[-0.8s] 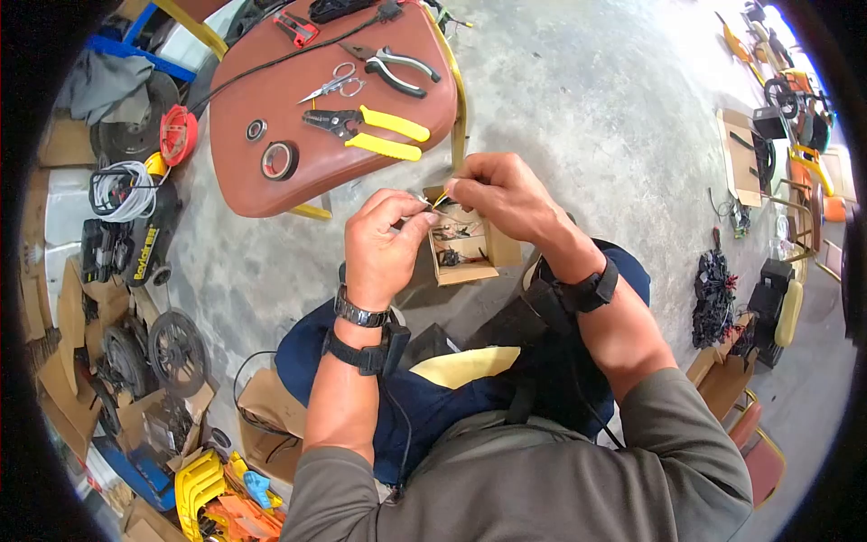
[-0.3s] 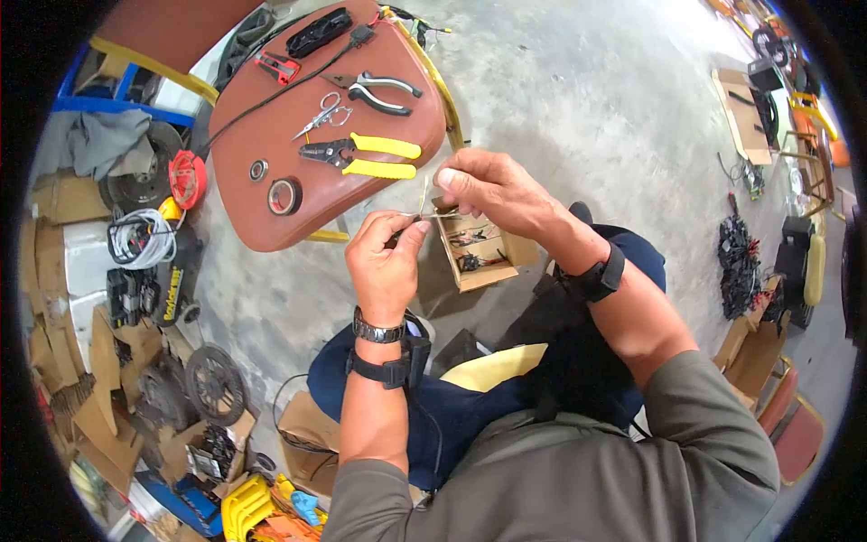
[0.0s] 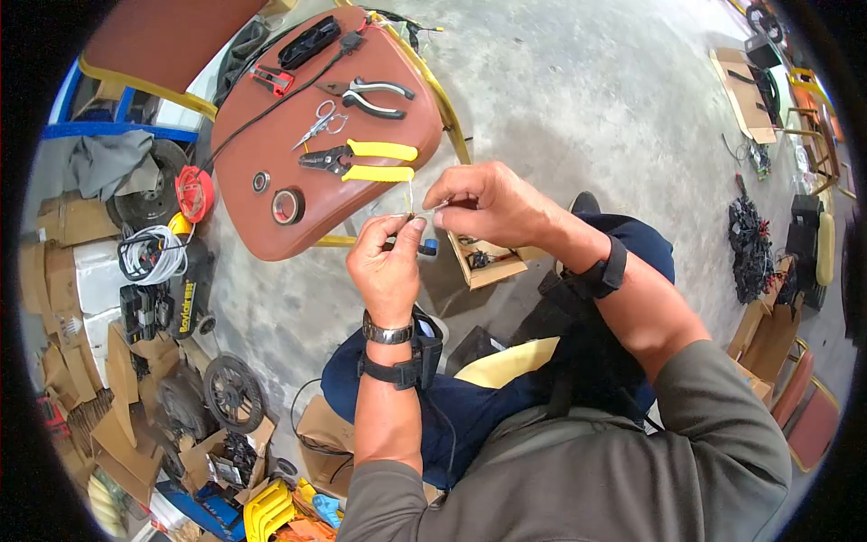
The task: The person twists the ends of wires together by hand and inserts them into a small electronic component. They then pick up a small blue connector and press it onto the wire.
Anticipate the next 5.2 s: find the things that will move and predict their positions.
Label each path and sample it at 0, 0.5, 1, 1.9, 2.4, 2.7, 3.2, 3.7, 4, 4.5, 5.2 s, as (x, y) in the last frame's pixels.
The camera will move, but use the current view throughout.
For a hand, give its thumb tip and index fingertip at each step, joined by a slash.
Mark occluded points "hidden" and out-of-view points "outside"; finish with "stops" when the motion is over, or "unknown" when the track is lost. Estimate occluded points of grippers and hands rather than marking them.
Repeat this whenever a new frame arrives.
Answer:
short black cable with thin colored wires and blue connector: (412, 215) (418, 217) (417, 215) (423, 220) (436, 226) (445, 228) (450, 224) (458, 225) (453, 221) (431, 207) (439, 211)
left hand: (419, 223)/(412, 221) (423, 225)/(418, 216) (420, 226)/(415, 221) (427, 228)/(422, 223) (439, 236)/(430, 232) (445, 237)/(438, 236) (445, 236)/(452, 226) (456, 233)/(453, 222) (453, 230)/(448, 223) (435, 216)/(430, 210) (436, 223)/(433, 212)
right hand: (441, 217)/(433, 207) (441, 203)/(440, 205) (452, 196)/(442, 190) (451, 198)/(450, 191) (451, 200)/(452, 201) (458, 205)/(460, 200) (458, 193)/(460, 191) (464, 202)/(466, 197) (462, 205)/(463, 197) (457, 187)/(458, 181) (459, 183)/(460, 180)

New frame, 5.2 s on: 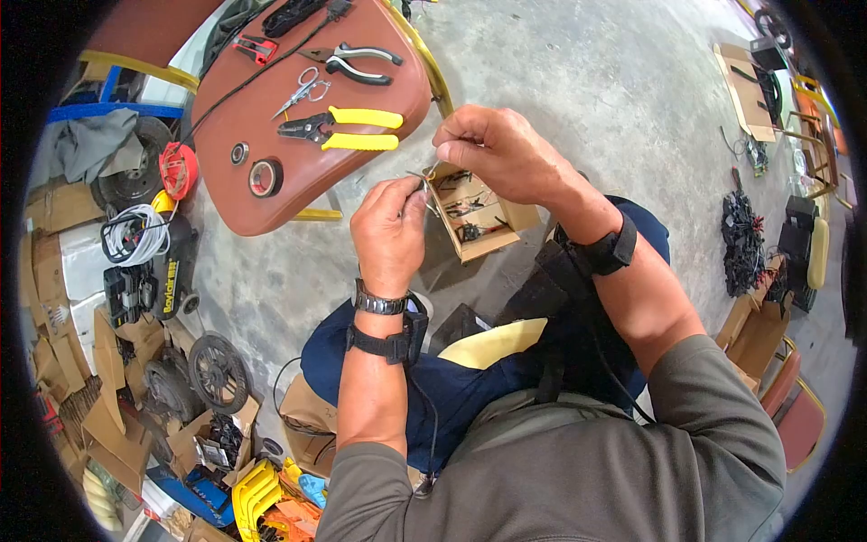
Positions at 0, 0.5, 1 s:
short black cable with thin colored wires and blue connector: (424, 182) (435, 196) (427, 187)
left hand: (420, 195)/(417, 183) (438, 205)/(428, 200) (434, 197)/(424, 197)
right hand: (446, 152)/(447, 149) (444, 162)/(446, 157) (437, 151)/(431, 138)

